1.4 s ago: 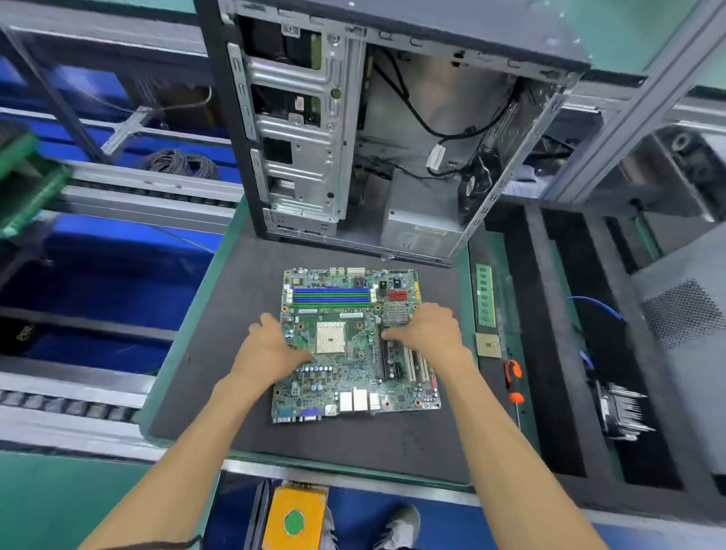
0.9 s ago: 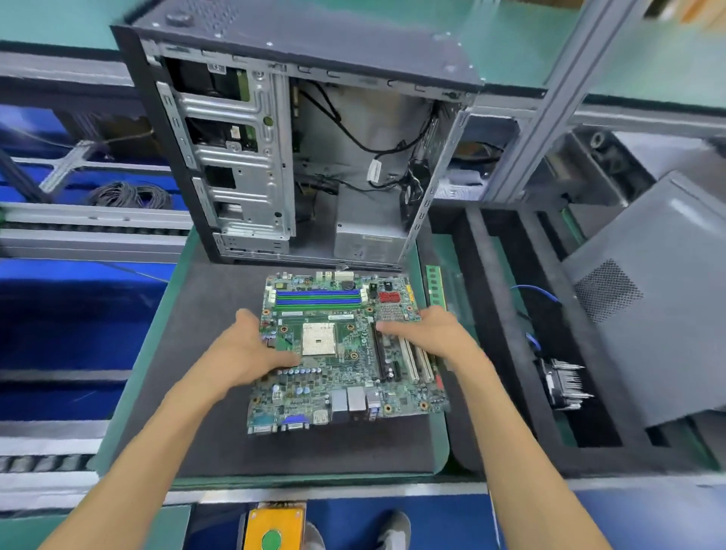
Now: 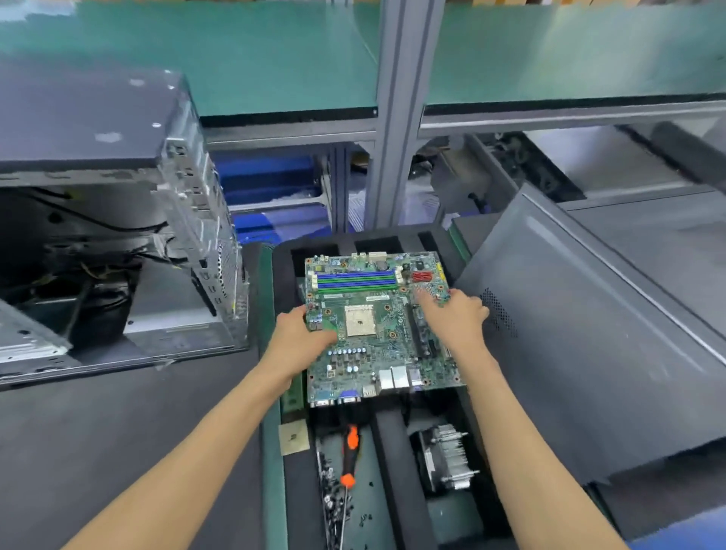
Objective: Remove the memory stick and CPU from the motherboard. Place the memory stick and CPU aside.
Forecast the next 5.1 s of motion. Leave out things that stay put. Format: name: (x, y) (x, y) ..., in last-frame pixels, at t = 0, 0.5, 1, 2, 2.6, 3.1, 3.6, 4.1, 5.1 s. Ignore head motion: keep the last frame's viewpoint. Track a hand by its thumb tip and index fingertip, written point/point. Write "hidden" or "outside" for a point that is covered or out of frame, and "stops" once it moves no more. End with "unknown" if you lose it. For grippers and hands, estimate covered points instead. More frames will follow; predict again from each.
open computer case: (96, 227) (96, 227) (96, 227) (96, 227) (96, 227) (96, 227) (86, 244) (104, 236) (91, 241)
left hand: (335, 331)/(305, 299) (353, 339)/(328, 302) (327, 324)/(329, 305) outside outside outside outside outside outside
right hand: (423, 290)/(452, 298) (412, 299)/(452, 290) (368, 283)/(388, 262) outside (45, 375)/(30, 390) (166, 266)/(232, 231) (126, 142)/(184, 145) (168, 130)/(198, 138) (180, 165)/(213, 170)

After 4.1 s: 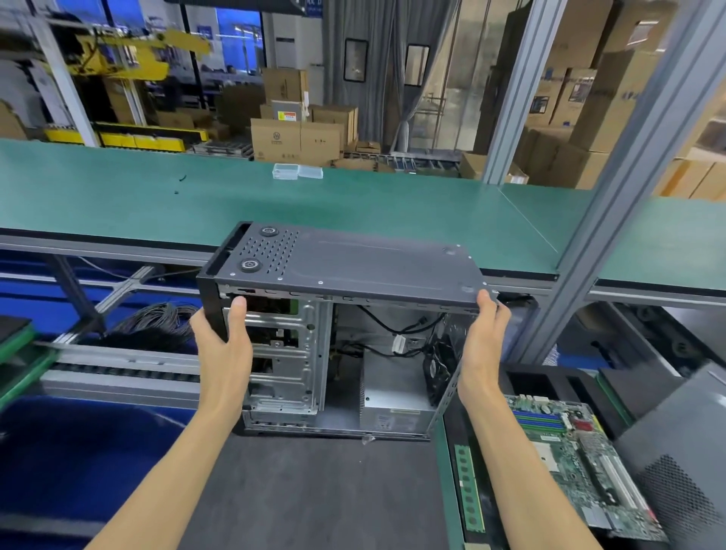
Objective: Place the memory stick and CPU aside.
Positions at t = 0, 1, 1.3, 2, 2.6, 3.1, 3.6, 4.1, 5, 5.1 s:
open computer case: (346, 331) (335, 333) (334, 321) stops
green memory stick: (468, 488) (468, 488) (468, 488) (462, 460) (462, 457) (462, 457) (462, 457) (462, 457) hidden hidden
square gold CPU: outside outside outside outside outside (473, 532) (470, 527) (470, 527) (470, 527) hidden
left hand: (233, 300)/(232, 312) (235, 337)/(218, 333) (399, 428)/(411, 423) (461, 479)/(463, 463) (483, 540)/(473, 519) outside/(481, 518) outside outside outside outside
right hand: (482, 293)/(483, 295) (499, 319)/(487, 316) (493, 433)/(495, 431) (467, 480)/(479, 477) (487, 478)/(482, 461) (552, 524)/(539, 535) outside (580, 545)/outside outside outside

